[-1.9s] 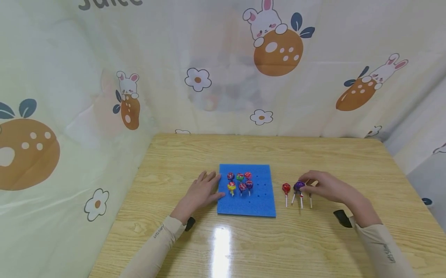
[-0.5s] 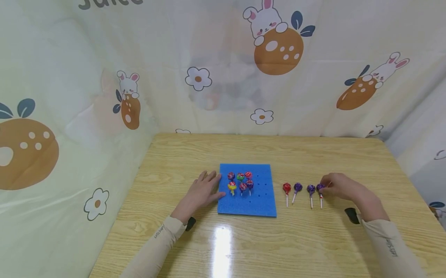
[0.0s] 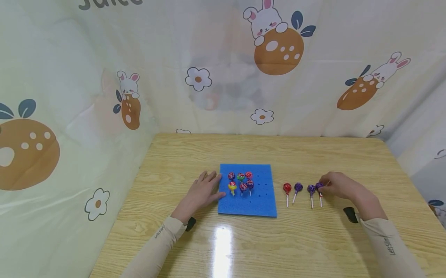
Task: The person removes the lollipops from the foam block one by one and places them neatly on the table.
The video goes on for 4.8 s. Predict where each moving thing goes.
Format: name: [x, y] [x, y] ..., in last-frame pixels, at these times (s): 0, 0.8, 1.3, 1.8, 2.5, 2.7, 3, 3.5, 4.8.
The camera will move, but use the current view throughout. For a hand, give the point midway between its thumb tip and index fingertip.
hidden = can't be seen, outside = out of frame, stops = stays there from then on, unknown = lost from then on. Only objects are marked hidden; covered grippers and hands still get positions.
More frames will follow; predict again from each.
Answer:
right hand: [323, 187] [323, 183] [320, 182] [317, 178] [299, 175] [292, 174] [282, 172] [263, 173] [254, 174]

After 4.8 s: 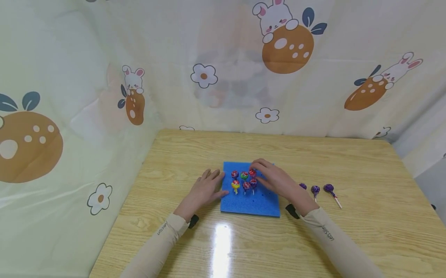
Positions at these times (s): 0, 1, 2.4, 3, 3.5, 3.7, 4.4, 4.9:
pink lollipop: [252, 173] [263, 176] [280, 183] [289, 184] [298, 185] [303, 186] [325, 184] [338, 184]
right hand: [258, 173] [268, 175] [284, 181] [295, 182] [303, 182] [308, 182] [328, 181] [338, 181]

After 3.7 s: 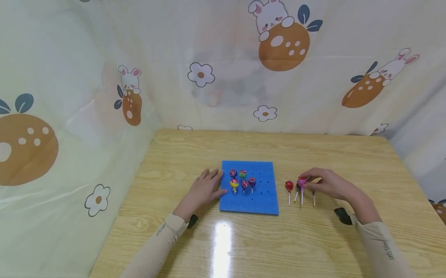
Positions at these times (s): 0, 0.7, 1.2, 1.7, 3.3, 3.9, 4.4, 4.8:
pink lollipop: [302, 184] [324, 181] [336, 181] [340, 182] [337, 187] stops
right hand: [306, 180] [326, 179] [337, 178] [340, 179] [339, 184] [339, 180] [336, 181] [333, 180]

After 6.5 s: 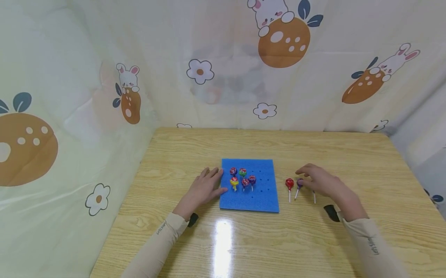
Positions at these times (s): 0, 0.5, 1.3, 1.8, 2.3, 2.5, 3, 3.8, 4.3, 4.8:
purple lollipop: [252, 181] [252, 181] [252, 181] [252, 181] [252, 181] [253, 180] [256, 175] [262, 181] [264, 181] [268, 182]
right hand: [301, 176] [283, 177] [268, 181] [258, 179] [257, 179] [257, 179] [260, 173] [267, 179] [270, 179] [274, 179]

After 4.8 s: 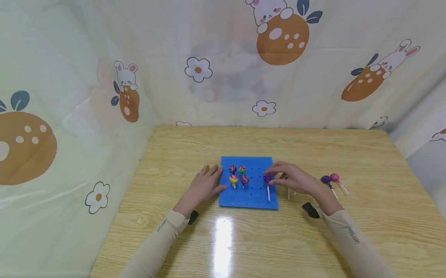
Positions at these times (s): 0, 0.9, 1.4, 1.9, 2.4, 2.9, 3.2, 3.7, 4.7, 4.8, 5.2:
purple lollipop: [267, 180] [275, 178] [278, 176] [286, 176] [295, 178] [304, 179] [311, 177] [319, 174] [348, 175] [346, 176] [343, 176]
right hand: [273, 177] [280, 175] [283, 174] [290, 173] [300, 175] [308, 176] [315, 174] [323, 171] [348, 175] stops

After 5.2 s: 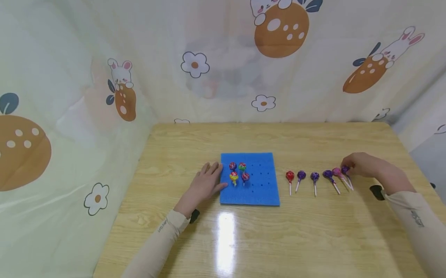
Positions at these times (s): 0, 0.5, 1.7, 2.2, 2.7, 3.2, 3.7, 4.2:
right hand: [347, 171] [349, 168] [321, 165] [304, 167] [286, 165] [272, 165] [257, 166] [249, 166]

